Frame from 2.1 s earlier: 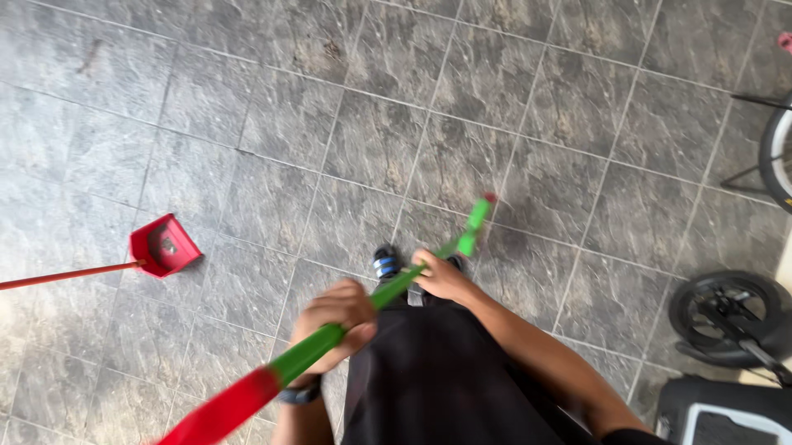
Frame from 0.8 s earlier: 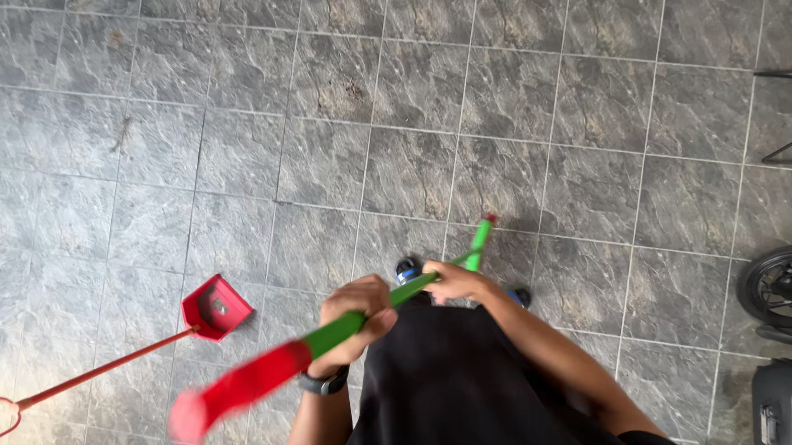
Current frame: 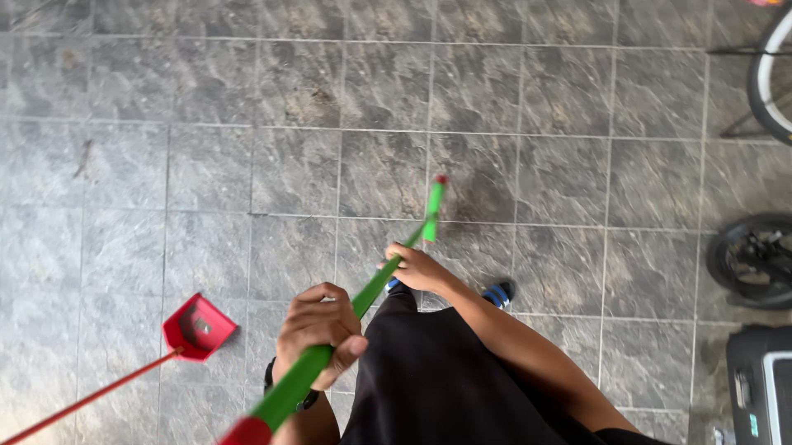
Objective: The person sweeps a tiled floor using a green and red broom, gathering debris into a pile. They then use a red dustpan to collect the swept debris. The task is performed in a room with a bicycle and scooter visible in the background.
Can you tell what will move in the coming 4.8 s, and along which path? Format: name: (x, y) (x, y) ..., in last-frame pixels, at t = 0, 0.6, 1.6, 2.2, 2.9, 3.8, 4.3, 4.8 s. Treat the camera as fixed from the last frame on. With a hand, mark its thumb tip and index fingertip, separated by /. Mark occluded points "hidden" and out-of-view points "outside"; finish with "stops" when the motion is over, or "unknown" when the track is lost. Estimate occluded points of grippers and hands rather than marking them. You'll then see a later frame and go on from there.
green and red broom: (377, 283) (530, 284) (661, 325) (649, 249) (663, 225) (625, 159) (644, 172) (533, 174)
left hand: (371, 337)/(345, 346) (544, 298)/(537, 306) (708, 339)/(698, 338) (790, 303)/(766, 301) (702, 228)/(692, 225) (714, 132)/(683, 131) (705, 155)/(693, 157) (613, 170)/(603, 186)
right hand: (382, 268)/(390, 264) (516, 269)/(524, 264) (630, 315)/(646, 308) (580, 240)/(583, 236) (630, 233)/(645, 210) (591, 186)/(589, 177) (613, 188)/(611, 174) (497, 183)/(491, 169)

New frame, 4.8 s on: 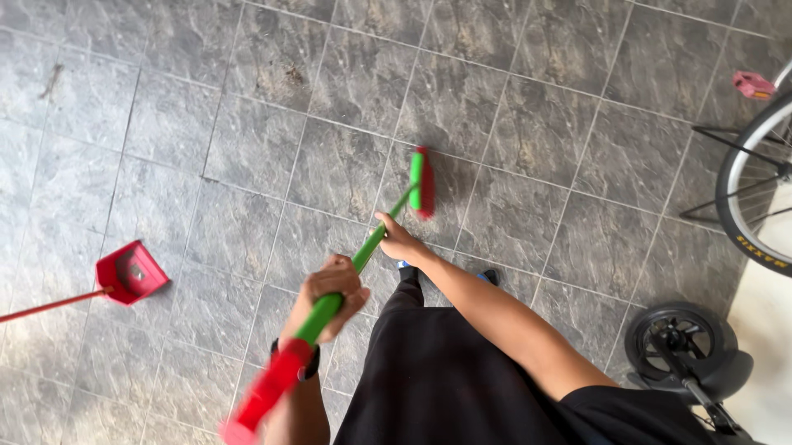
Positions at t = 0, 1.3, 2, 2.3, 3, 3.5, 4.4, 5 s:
green and red broom: (369, 247) (352, 256) (564, 304) (548, 277) (641, 314) (593, 227) (632, 186) (572, 121)
left hand: (367, 290)/(347, 305) (352, 324)/(322, 336) (575, 320)/(564, 320) (617, 337)/(591, 338) (685, 341)/(671, 341) (668, 245)/(645, 247) (674, 166)/(660, 168) (704, 97)/(685, 98)
right hand: (372, 232)/(376, 216) (343, 240)/(356, 238) (551, 286)/(563, 287) (506, 254)/(509, 260) (608, 293)/(619, 296) (553, 213)/(558, 217) (608, 199)/(623, 185) (510, 142)/(516, 146)

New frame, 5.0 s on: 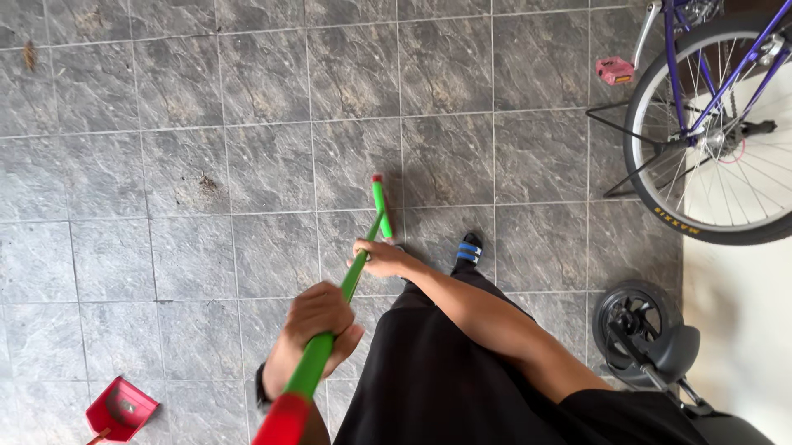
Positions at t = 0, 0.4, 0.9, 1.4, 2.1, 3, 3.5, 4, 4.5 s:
green and red broom: (354, 274) (458, 259) (501, 240) (439, 254) (367, 243) (381, 227) (320, 227) (262, 279) (322, 254)
left hand: (362, 325)/(340, 336) (449, 286)/(442, 293) (513, 258)/(506, 251) (435, 294)/(422, 314) (333, 261)/(320, 278) (328, 252)/(335, 264) (281, 253)/(276, 268) (211, 341)/(204, 363) (264, 278)/(252, 295)
right hand: (349, 263)/(360, 259) (476, 251)/(475, 244) (490, 228)/(496, 224) (440, 248)/(443, 238) (382, 238)/(388, 235) (414, 220)/(410, 209) (339, 209)/(344, 197) (287, 259)/(299, 252) (352, 248)/(360, 243)

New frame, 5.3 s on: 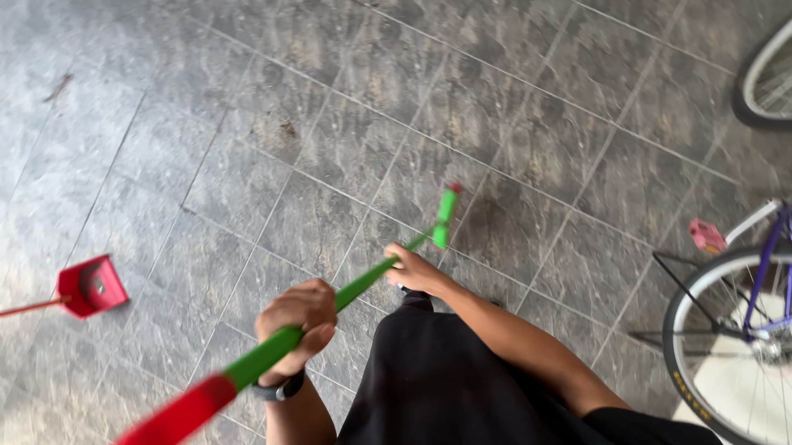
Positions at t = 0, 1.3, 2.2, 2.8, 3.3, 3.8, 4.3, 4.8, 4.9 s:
green and red broom: (366, 281) (601, 350) (617, 244) (631, 220) (559, 154) (635, 141) (668, 162) (671, 130) (679, 136)
left hand: (335, 328)/(316, 338) (689, 423)/(672, 422) (741, 322)/(699, 311) (658, 214)/(653, 214) (642, 141)/(613, 141) (700, 120)/(681, 120) (772, 141)/(739, 147) outside outside/(771, 114)
right hand: (388, 273)/(389, 263) (560, 333)/(565, 321) (554, 222)/(559, 230) (610, 221)/(618, 217) (515, 160)/(520, 167) (597, 159)/(598, 165) (614, 171)/(617, 176) (607, 162)/(608, 154) (626, 168)/(623, 160)

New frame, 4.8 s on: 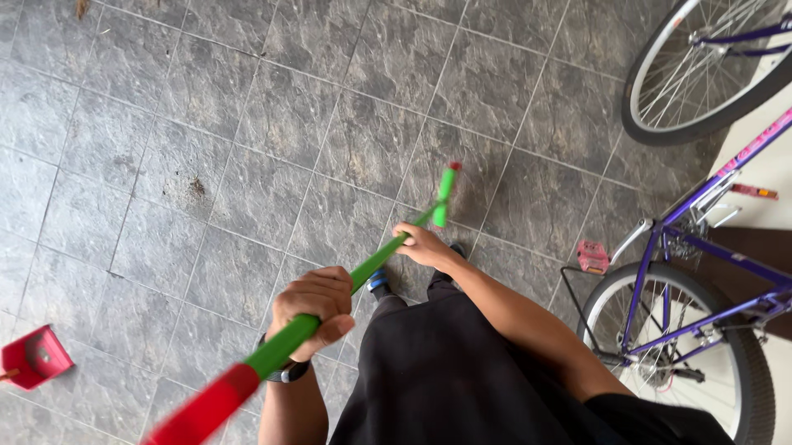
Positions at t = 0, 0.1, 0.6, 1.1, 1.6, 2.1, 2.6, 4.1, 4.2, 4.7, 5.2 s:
green and red broom: (377, 258) (395, 258) (461, 239) (325, 275) (367, 281) (248, 312) (213, 350) (286, 180) (263, 192) (169, 217) (220, 195)
left hand: (354, 323)/(324, 328) (357, 308)/(331, 316) (450, 264)/(442, 270) (326, 345)/(296, 358) (317, 318)/(312, 332) (206, 383)/(183, 401) (104, 440)/outside (237, 193)/(234, 206) (205, 204)/(199, 215) (72, 241)/(62, 266) (139, 215)/(142, 228)
right hand: (395, 251)/(398, 242) (418, 253)/(417, 243) (464, 224)/(472, 220) (330, 259)/(340, 256) (390, 262)/(398, 253) (271, 292)/(280, 285) (277, 313)/(277, 305) (313, 179)/(321, 175) (293, 190)/(302, 187) (226, 212)/(226, 205) (262, 188)/(264, 179)

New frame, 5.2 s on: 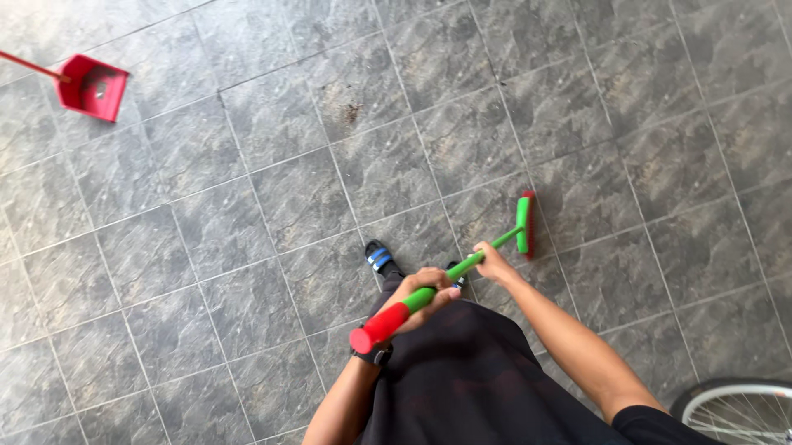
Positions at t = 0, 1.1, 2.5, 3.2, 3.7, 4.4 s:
green and red broom: (463, 266) (352, 246) (333, 194) (452, 194) (392, 145) (390, 127)
left hand: (458, 295)/(443, 298) (305, 240)/(291, 265) (308, 213)/(294, 216) (434, 187)/(425, 197) (415, 143)/(394, 153) (364, 102)/(354, 116)
right hand: (461, 251)/(466, 244) (371, 244)/(378, 242) (346, 191)/(351, 189) (465, 200)/(464, 194) (384, 155)/(389, 153) (415, 144)/(409, 136)

